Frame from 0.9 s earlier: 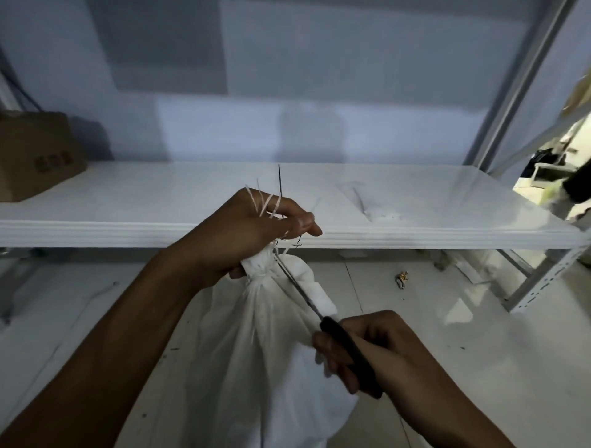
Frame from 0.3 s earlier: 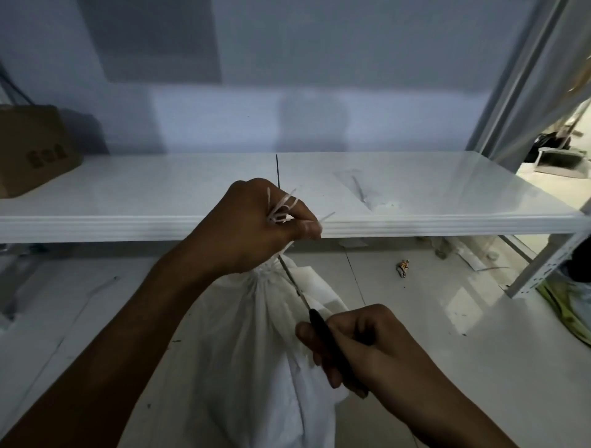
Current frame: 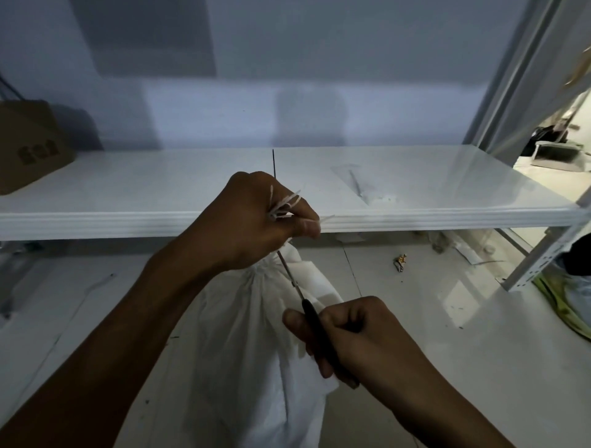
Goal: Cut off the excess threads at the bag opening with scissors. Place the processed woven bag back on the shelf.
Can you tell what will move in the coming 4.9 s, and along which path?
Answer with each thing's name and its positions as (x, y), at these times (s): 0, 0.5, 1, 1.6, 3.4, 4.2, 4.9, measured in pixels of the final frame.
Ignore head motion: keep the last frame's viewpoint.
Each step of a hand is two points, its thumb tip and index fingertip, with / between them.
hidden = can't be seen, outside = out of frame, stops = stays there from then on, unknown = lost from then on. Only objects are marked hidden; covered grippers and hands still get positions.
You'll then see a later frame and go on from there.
white woven bag: (259, 351) (264, 355) (262, 348) (260, 333) (93, 74) (172, 136) (175, 145)
black-handled scissors: (307, 305) (307, 302) (311, 307) (370, 257) (250, 173) (252, 155) (252, 174)
left hand: (321, 229)/(323, 226) (316, 228)/(317, 225) (308, 198)/(309, 200) (293, 176)/(297, 147) outside (99, 118)/outside unknown
right hand: (281, 315)/(307, 369) (282, 314)/(315, 370) (287, 317)/(313, 369) (327, 268)/(334, 277) (208, 182)/(218, 191) (237, 163)/(251, 170) (239, 188)/(252, 186)

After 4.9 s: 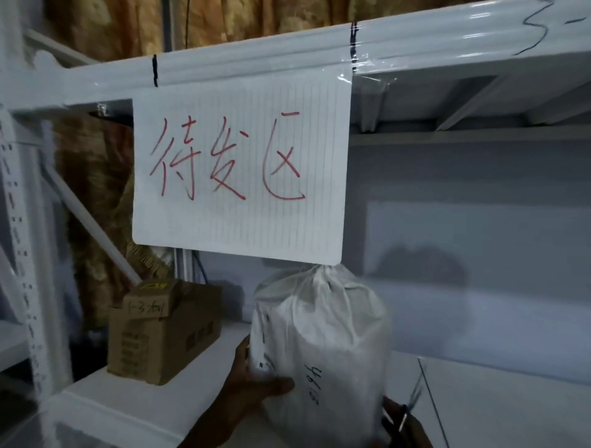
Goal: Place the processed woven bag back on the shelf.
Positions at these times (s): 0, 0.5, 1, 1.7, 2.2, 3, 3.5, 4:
white woven bag: (321, 360) (287, 338) (285, 330) stops
black-handled scissors: (404, 412) (349, 366) (346, 358) (361, 419) (371, 423) (357, 437) (331, 434) outside
right hand: (392, 439)/(400, 423) (321, 378)/(337, 360) (325, 366)/(336, 385) (356, 421)/outside outside outside outside outside

